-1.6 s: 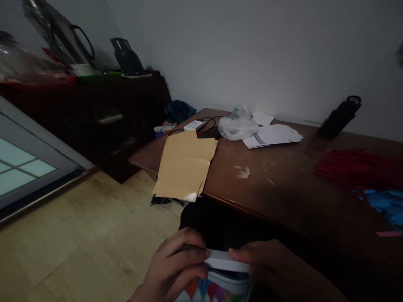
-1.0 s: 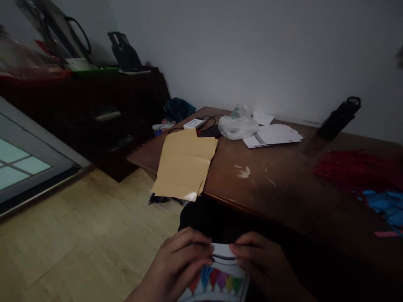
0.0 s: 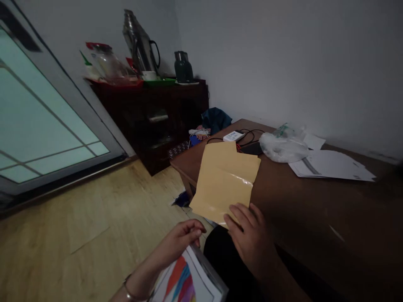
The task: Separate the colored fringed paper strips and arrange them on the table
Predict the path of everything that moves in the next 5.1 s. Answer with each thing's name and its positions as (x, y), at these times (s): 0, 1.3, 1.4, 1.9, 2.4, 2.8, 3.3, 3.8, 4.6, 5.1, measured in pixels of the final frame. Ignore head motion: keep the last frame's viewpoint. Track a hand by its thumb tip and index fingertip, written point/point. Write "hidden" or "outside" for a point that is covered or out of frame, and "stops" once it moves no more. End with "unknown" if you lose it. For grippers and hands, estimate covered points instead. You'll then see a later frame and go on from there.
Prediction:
white package with colorful tassel print: (188, 281) (208, 280) (208, 280) (208, 280) (208, 280) (208, 280) (208, 280) (208, 280) outside outside
yellow sticker sheets: (227, 185) (246, 203) (247, 205) (246, 204) (246, 204) (246, 205) (247, 203) (250, 203) (278, 221) (278, 221)
left hand: (203, 228)/(203, 232) (227, 225)/(221, 260) (228, 225)/(222, 259) (232, 224)/(224, 257) (231, 222)/(224, 256) (232, 222)/(225, 256) (232, 220)/(225, 252) (223, 224)/(223, 233) outside outside
right hand: (233, 229)/(227, 218) (239, 228)/(235, 220) (241, 231)/(236, 223) (242, 225)/(237, 227) (244, 224)/(241, 234) (243, 229)/(240, 231) (243, 226)/(241, 235) (244, 266)/(239, 248) outside outside

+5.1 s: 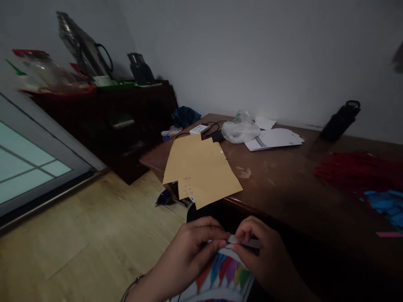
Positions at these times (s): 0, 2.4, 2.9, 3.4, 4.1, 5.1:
yellow sticker sheets: (209, 174) hidden (226, 133) stops
right hand: (240, 242)/(239, 237) (283, 163)/(279, 162) (379, 172)/(384, 169) (374, 174)/(377, 175) outside/(401, 206) (377, 185)/(371, 190)

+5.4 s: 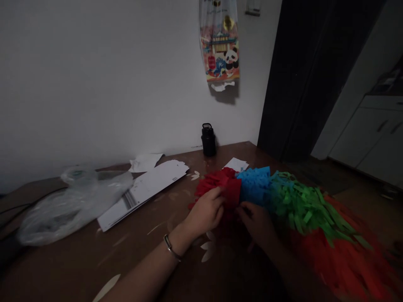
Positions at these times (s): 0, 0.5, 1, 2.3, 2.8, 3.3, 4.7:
red fringed paper strip: (222, 190) (222, 189) (224, 190) (212, 199) (192, 200) (102, 255) (108, 287)
left hand: (222, 207)/(229, 208) (224, 201)/(229, 200) (228, 200)/(230, 202) (181, 170)/(176, 177) (141, 202)/(139, 210) (0, 270)/(5, 276) outside/(95, 277)
right hand: (238, 207)/(235, 214) (236, 210)/(234, 214) (240, 202)/(238, 203) (261, 204)/(258, 201) unknown

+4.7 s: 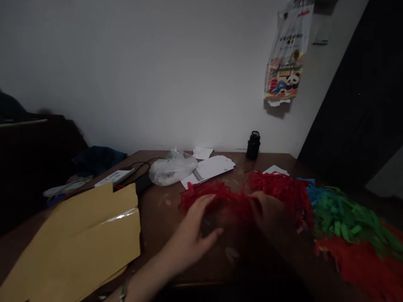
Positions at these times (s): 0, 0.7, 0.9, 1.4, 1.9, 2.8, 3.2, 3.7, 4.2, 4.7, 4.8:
red fringed paper strip: (222, 204) (253, 209) (253, 207) (229, 239) (230, 237) (235, 234) (237, 239) (238, 250) (241, 254) (238, 250) (240, 250)
left hand: (214, 226)/(216, 197) (243, 223)/(247, 226) (224, 211)/(233, 210) (207, 267)/(228, 237) (219, 256)/(224, 262) (222, 233)/(221, 235) (230, 246)/(234, 238) (229, 262)/(228, 270) (225, 245)/(224, 253) (228, 249)/(231, 248) (234, 257)/(235, 260)
right hand: (254, 199)/(250, 201) (277, 209)/(264, 206) (290, 209)/(272, 203) (246, 261)/(235, 256) (253, 260)/(239, 256) (250, 231)/(245, 231) (248, 251)/(244, 261) (257, 267)/(246, 264) (260, 245)/(260, 256) (249, 255)/(244, 262) (249, 255)/(245, 263)

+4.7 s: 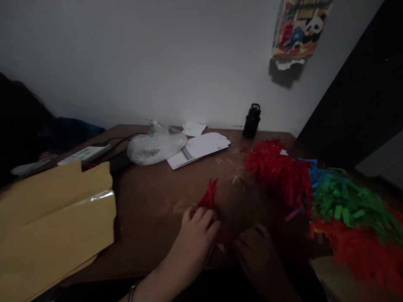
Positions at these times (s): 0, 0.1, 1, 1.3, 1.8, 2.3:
left hand: (216, 235)/(220, 234) (222, 244)/(223, 247) (215, 247)/(224, 249) (212, 244)/(216, 251) (212, 231)/(213, 237) (215, 238)/(216, 244)
right hand: (239, 244)/(233, 249) (239, 244)/(234, 250) (249, 258)/(236, 253) (250, 248)/(243, 255) (253, 241)/(253, 251) (237, 243)/(231, 248)

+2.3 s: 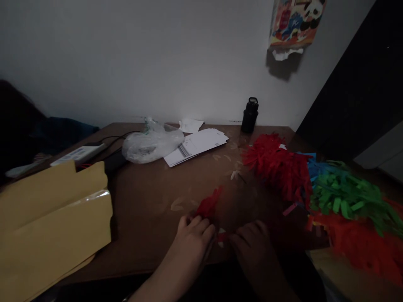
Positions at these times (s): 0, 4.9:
red fringed paper strip: (222, 237) (202, 269)
left hand: (213, 234)/(214, 240) (193, 267)/(196, 265)
right hand: (235, 238)/(229, 244) (215, 269)/(212, 279)

